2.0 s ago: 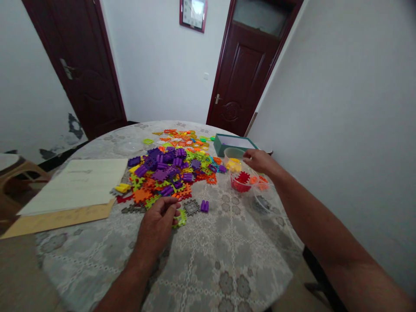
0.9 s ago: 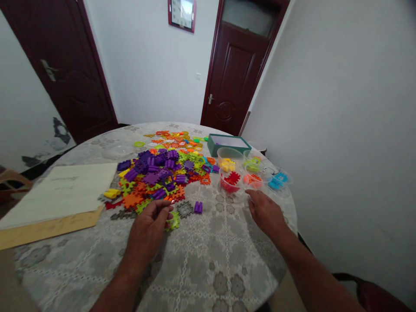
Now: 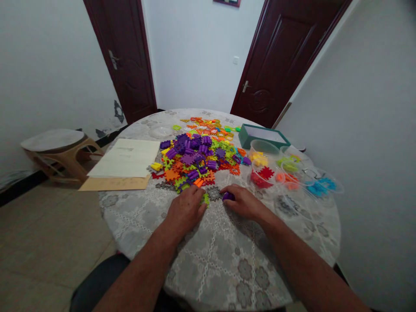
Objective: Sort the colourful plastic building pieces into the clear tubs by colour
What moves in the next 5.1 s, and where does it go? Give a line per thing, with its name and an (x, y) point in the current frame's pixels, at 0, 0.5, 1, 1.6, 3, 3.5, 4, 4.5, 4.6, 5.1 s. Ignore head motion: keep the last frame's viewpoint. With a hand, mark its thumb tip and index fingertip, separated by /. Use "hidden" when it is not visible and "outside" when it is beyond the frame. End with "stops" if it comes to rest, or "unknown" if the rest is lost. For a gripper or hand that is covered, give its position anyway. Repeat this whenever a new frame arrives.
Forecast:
purple ridged block: (228, 197) (228, 191) (247, 184) (270, 130) hidden hidden hidden hidden hidden hidden
grey toothed frame piece: (214, 193) (214, 193) (214, 193) (214, 193) (221, 181) (218, 181) (220, 175) (271, 185) (293, 188) hidden
lime green toothed frame piece: (205, 198) (204, 197) (205, 196) (198, 191) (199, 187) (204, 195) (200, 192) (200, 192) (201, 190) (189, 184)
left hand: (203, 204)/(206, 196) (205, 202)/(206, 190) (205, 198)/(208, 191) (199, 190)/(199, 179) (201, 189)/(204, 185) (203, 192)/(208, 190) (204, 191)/(200, 178) (203, 190)/(200, 178) (203, 189)/(200, 179) (188, 181)/(186, 179)
right hand: (227, 201)/(221, 193) (227, 195)/(221, 188) (247, 187)/(241, 180) (276, 129)/(276, 121) (224, 186)/(219, 180) (225, 191)/(218, 180) (222, 181)/(222, 177) (277, 195)/(274, 189) (296, 194)/(293, 189) (254, 195)/(250, 188)

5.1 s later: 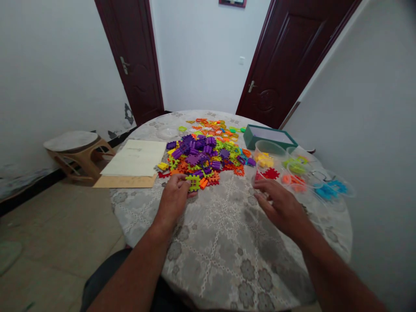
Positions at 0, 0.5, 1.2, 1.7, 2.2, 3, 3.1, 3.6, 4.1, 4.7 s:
lime green toothed frame piece: (193, 183) (202, 197) (197, 191) (195, 187) (186, 183) (193, 186) stops
orange toothed square frame: hidden (214, 181) (210, 183) (206, 191) (198, 184) (204, 187) stops
red toothed piece: hidden hidden hidden hidden (215, 187) (212, 181) (226, 168) (262, 168) hidden hidden
small orange toothed piece: hidden hidden hidden hidden hidden hidden hidden (238, 171) (236, 169) (229, 179)
left hand: (191, 181)/(190, 178) (200, 192)/(202, 188) (194, 189)/(196, 182) (202, 191)/(197, 181) (196, 187)/(192, 177) (205, 189)/(198, 178) (205, 189)/(198, 177) (202, 188)/(196, 177) stops
right hand: (257, 195)/(252, 189) (215, 187)/(216, 184) (211, 192)/(210, 176) (206, 197)/(204, 181) (214, 189)/(215, 189) (213, 185)/(214, 186) (227, 174)/(225, 177) (267, 164)/(264, 163) (238, 175)/(234, 173) (230, 184)/(231, 184)

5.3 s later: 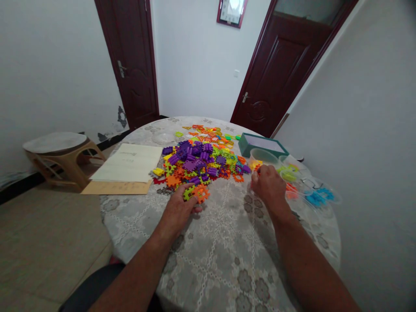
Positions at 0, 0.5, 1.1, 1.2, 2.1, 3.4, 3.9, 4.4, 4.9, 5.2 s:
lime green toothed frame piece: (190, 193) (189, 192) (189, 191) (190, 190) (192, 193) (180, 184) (154, 176) (144, 175) (146, 177) (161, 179)
orange toothed square frame: (202, 193) (201, 192) (201, 192) (201, 192) (204, 194) (293, 179) hidden hidden hidden hidden
small orange toothed piece: (238, 178) (233, 176) (230, 177) (240, 170) (265, 170) hidden hidden hidden hidden hidden
left hand: (199, 195)/(195, 184) (198, 195)/(194, 184) (201, 194)/(193, 183) (201, 194)/(192, 183) (202, 195)/(196, 185) (187, 185)/(181, 179) (159, 174)/(157, 172) (148, 171)/(148, 170) (151, 175)/(152, 174) (168, 181)/(167, 178)
right hand: (255, 172)/(260, 173) (234, 183)/(231, 178) (232, 183)/(229, 176) (241, 175)/(237, 168) (267, 174)/(266, 168) (302, 177)/(298, 175) (234, 193)/(229, 183) (171, 192)/(172, 175) (195, 192)/(197, 182) (204, 202)/(201, 191)

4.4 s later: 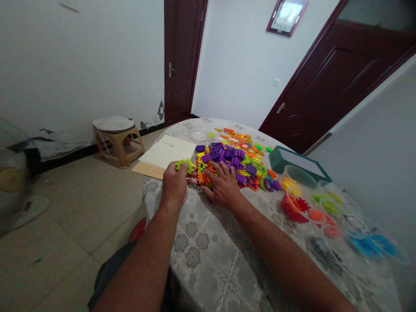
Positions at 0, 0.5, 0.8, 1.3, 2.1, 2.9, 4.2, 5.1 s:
lime green toothed frame piece: (185, 166) (186, 168) (197, 173) (204, 179) (208, 178) (222, 185) (229, 193) (213, 180)
lime green toothed piece: hidden hidden hidden (238, 190) (252, 193) (235, 191) (241, 197) hidden
lime green toothed square plate: hidden hidden (234, 198) (221, 219) stops
left hand: (189, 163)/(188, 162) (191, 168)/(190, 166) (203, 176)/(202, 173) (209, 181)/(208, 179) (213, 180)/(211, 178) (226, 188)/(224, 177) (237, 194)/(232, 185) (223, 183)/(216, 172)
right hand: (202, 187)/(205, 172) (223, 194)/(226, 184) (231, 207)/(230, 194) (229, 219)/(222, 205) (257, 202)/(252, 188) (260, 193)/(258, 188) (257, 207)/(252, 208) (263, 204)/(255, 202)

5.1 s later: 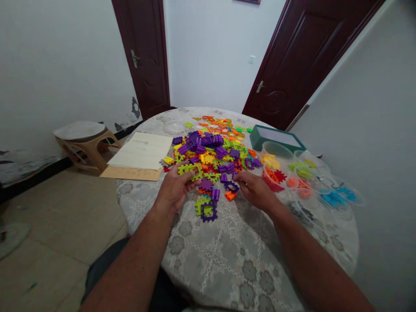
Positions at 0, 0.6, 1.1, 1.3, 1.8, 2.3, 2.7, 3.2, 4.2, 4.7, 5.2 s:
orange ridged block: (230, 196) (229, 198) (239, 178) (257, 162) (317, 169) hidden hidden hidden hidden hidden hidden
purple toothed square frame: (231, 186) (231, 186) (231, 186) (231, 186) (231, 186) (231, 186) (235, 181) (238, 180) (225, 210) (217, 212) (234, 207)
purple toothed square frame: (209, 211) (209, 211) (209, 211) (209, 211) (209, 211) (209, 211) (209, 211) (209, 211) (209, 211) (211, 219) (229, 211)
left hand: (197, 171)/(190, 163) (193, 172)/(190, 164) (191, 171)/(190, 166) (191, 172)/(191, 164) (187, 170)/(185, 162) (187, 168)/(184, 160) (188, 168)/(186, 161) (188, 169)/(187, 161) (188, 169)/(187, 161) (189, 173)/(188, 162) (194, 170)/(191, 163)
right hand: (241, 184)/(233, 183) (230, 202)/(227, 197) (237, 180)/(232, 176) (257, 165)/(250, 159) (318, 171)/(314, 165) (240, 187)/(237, 180) (233, 186)/(235, 173) (244, 185)/(241, 173) (224, 217)/(219, 210) (218, 215)/(213, 208) (236, 210)/(227, 203)

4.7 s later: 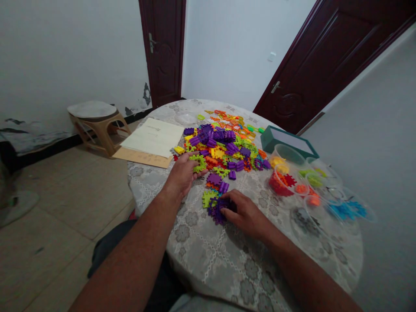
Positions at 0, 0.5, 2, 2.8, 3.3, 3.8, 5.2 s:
lime green toothed frame piece: (198, 164) (200, 163) (210, 170) (211, 171) (213, 171) (224, 180) hidden
purple toothed square frame: (226, 206) (246, 204) hidden (276, 136) hidden hidden hidden
purple toothed square frame: (217, 213) (237, 207) hidden hidden hidden hidden hidden
left hand: (200, 164)/(200, 153) (206, 162)/(203, 155) (216, 169)/(211, 161) (216, 169)/(212, 164) (217, 169)/(214, 164) (234, 176)/(220, 158) (195, 197)/(199, 178)
right hand: (224, 210)/(220, 202) (246, 207)/(237, 199) (269, 143)/(263, 140) (255, 145)/(258, 141) (281, 124)/(275, 122) (225, 184)/(220, 176) (348, 161)/(346, 161)

